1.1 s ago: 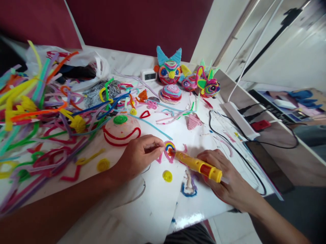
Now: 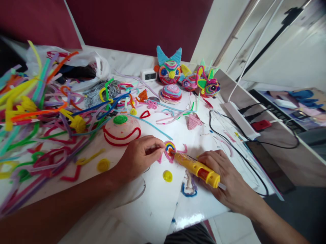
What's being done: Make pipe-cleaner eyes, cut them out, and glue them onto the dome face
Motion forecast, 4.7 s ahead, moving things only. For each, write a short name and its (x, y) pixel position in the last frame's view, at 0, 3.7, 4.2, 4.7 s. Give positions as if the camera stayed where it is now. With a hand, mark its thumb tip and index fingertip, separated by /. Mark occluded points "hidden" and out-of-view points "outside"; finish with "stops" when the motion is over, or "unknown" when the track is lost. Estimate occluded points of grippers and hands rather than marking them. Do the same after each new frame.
yellow hot glue gun: (198, 169) (221, 162) (216, 158) (212, 155)
left hand: (162, 149)/(165, 151) (171, 161)/(173, 153) (166, 153)/(169, 147) (111, 85)/(118, 90)
right hand: (203, 177)/(198, 171) (221, 171)/(212, 161) unknown

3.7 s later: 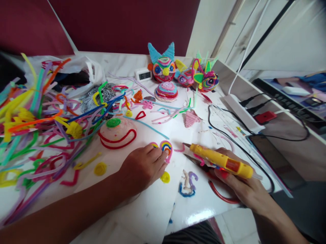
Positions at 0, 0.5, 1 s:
yellow hot glue gun: (219, 160) (214, 157) (209, 153)
left hand: (167, 161)/(169, 153) (160, 154)/(163, 148) (92, 90)/(102, 95)

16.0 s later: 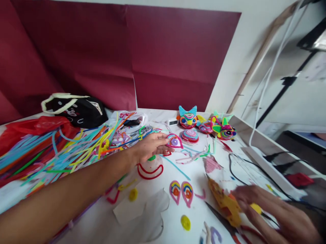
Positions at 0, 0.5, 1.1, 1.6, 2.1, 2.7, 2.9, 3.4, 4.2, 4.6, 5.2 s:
pink and purple pipe-cleaner eye: (174, 142) (184, 172) (180, 180) (169, 169) (138, 153) (138, 153) (137, 153) (137, 153) (137, 158) (140, 172) (143, 180)
pink and light-blue pipe-cleaner eye: hidden hidden hidden hidden hidden (158, 136) (158, 133) (156, 126) (152, 131) (141, 161) (148, 166)
left hand: (170, 141)/(170, 139) (182, 168)/(180, 166) (183, 183)/(181, 185) (170, 171)/(168, 175) (138, 155)/(137, 159) (137, 154)/(137, 158) (137, 154)/(136, 158) (137, 154)/(136, 153) (134, 158)/(136, 149) (139, 154)/(145, 157) (148, 165)/(148, 171)

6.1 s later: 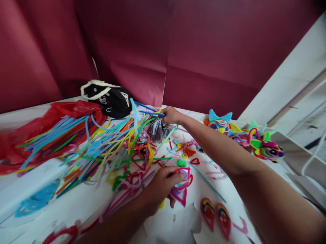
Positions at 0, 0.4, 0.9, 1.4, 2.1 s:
pink and purple pipe-cleaner eye: (179, 192) (180, 192) (181, 194) (181, 195) (184, 198)
pink and light-blue pipe-cleaner eye: (183, 176) (183, 177) (184, 178) (185, 177) (187, 181)
bunch of blue and green pipe cleaners: (151, 112) (151, 105) (162, 135) (164, 129) (166, 134)
bundle of silver twist ties: (156, 129) (154, 127) (159, 143) stops
left hand: (187, 176)/(185, 182) (188, 176)/(184, 183) (190, 178)/(187, 184) (189, 179)/(188, 184) (193, 184)/(189, 188)
right hand: (158, 121)/(159, 120) (159, 122)/(157, 119) (172, 138)/(173, 137) (176, 132)/(176, 131) (185, 134)/(185, 131)

